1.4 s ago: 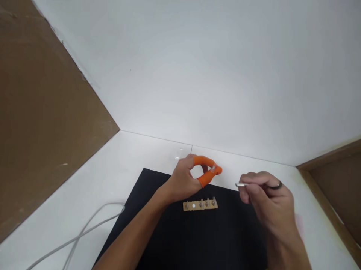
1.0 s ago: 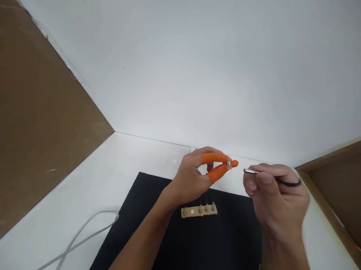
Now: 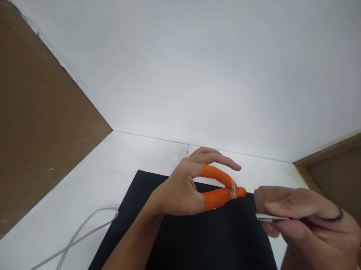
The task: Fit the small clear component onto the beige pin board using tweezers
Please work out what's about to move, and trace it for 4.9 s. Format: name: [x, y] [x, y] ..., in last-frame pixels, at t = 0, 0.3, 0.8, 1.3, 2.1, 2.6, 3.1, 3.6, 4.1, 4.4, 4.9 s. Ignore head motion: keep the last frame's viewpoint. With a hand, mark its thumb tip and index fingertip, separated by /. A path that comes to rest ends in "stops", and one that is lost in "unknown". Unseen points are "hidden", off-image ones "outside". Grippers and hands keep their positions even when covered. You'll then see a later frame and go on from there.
small clear component: [234, 190] [235, 192] [237, 191] [235, 193] [238, 200] [236, 201] [236, 201] [236, 200] [236, 202] [237, 195] [240, 194]
metal tweezers: [299, 219] [304, 200] [304, 203] [291, 218] [306, 212] [296, 222] [302, 207] [303, 202] [304, 199] [306, 221] [305, 223]
left hand: [235, 195]/[237, 198] [236, 200]/[237, 200] [238, 196]/[237, 198] [234, 197]/[236, 200] [238, 204]/[237, 211] [236, 206]/[234, 211] [236, 207]/[235, 213] [237, 204]/[236, 210] [236, 207]/[236, 212] [236, 200]/[235, 203] [238, 200]/[238, 204]
right hand: [272, 207]/[270, 199] [279, 198]/[278, 195] [270, 196]/[272, 193] [266, 213]/[266, 205] [272, 206]/[270, 200] [271, 216]/[268, 206] [280, 203]/[278, 198] [281, 198]/[280, 194] [282, 193]/[281, 191] [282, 218]/[274, 204] [274, 219]/[270, 206]

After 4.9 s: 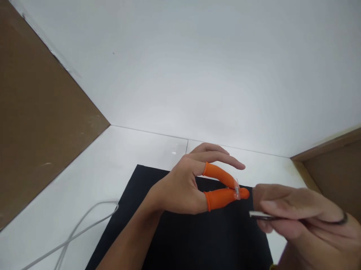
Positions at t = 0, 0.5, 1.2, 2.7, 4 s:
small clear component: [237, 191] [234, 188] [230, 194] [236, 196] [238, 186]
metal tweezers: [299, 218] [300, 214] [305, 200] [299, 197] [294, 223]
right hand: [270, 214]/[267, 203] [276, 208]/[267, 191] [282, 197]/[280, 194] [282, 195]/[280, 194] [270, 224]/[266, 209]

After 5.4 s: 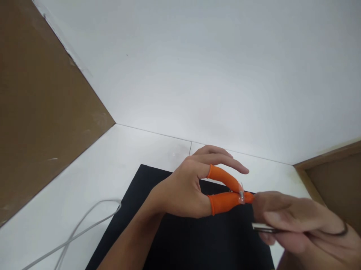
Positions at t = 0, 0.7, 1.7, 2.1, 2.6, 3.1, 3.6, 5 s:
small clear component: [241, 195] [222, 192] [227, 196] [222, 203] [215, 199] [227, 204] [232, 207] [232, 208]
metal tweezers: hidden [318, 213] [296, 217] [288, 218] [318, 213] [301, 219] [308, 215] [311, 226]
left hand: [241, 201]/[241, 205] [225, 196]/[224, 198] [228, 201]/[231, 203] [226, 208]/[227, 208] [217, 204]/[216, 205] [228, 208]/[227, 210] [234, 212]/[235, 214] [230, 211]/[235, 220]

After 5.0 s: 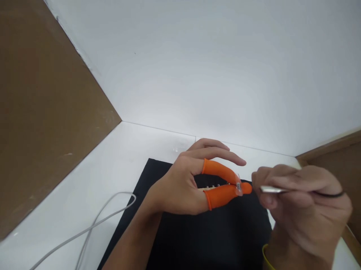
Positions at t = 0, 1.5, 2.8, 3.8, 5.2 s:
metal tweezers: [303, 191] [301, 199] [304, 188] [294, 200] [288, 205]
right hand: [292, 196]/[282, 189] [274, 199]/[274, 187] [281, 190]/[286, 183] [264, 196]/[267, 189] [270, 204]/[267, 195]

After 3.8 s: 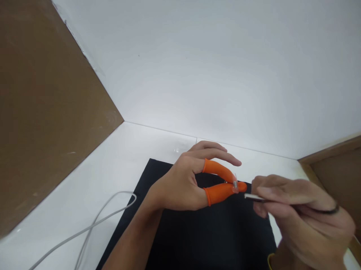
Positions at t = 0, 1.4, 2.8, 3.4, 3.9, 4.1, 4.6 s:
small clear component: [235, 184] [236, 187] [236, 188] [236, 189] [228, 180] [221, 183] [205, 201]
metal tweezers: [292, 204] [286, 209] [287, 208] [290, 206] [307, 204] [316, 178] [262, 201]
left hand: [235, 189]/[237, 192] [234, 190]/[235, 193] [233, 192]/[236, 195] [235, 192]/[237, 195] [230, 186]/[230, 187] [222, 186]/[220, 188] [203, 204]/[204, 198]
right hand: [263, 199]/[266, 192] [268, 207]/[265, 198] [266, 202]/[265, 194] [268, 206]/[266, 196] [287, 203]/[284, 197] [297, 171]/[286, 173] [251, 195]/[247, 188]

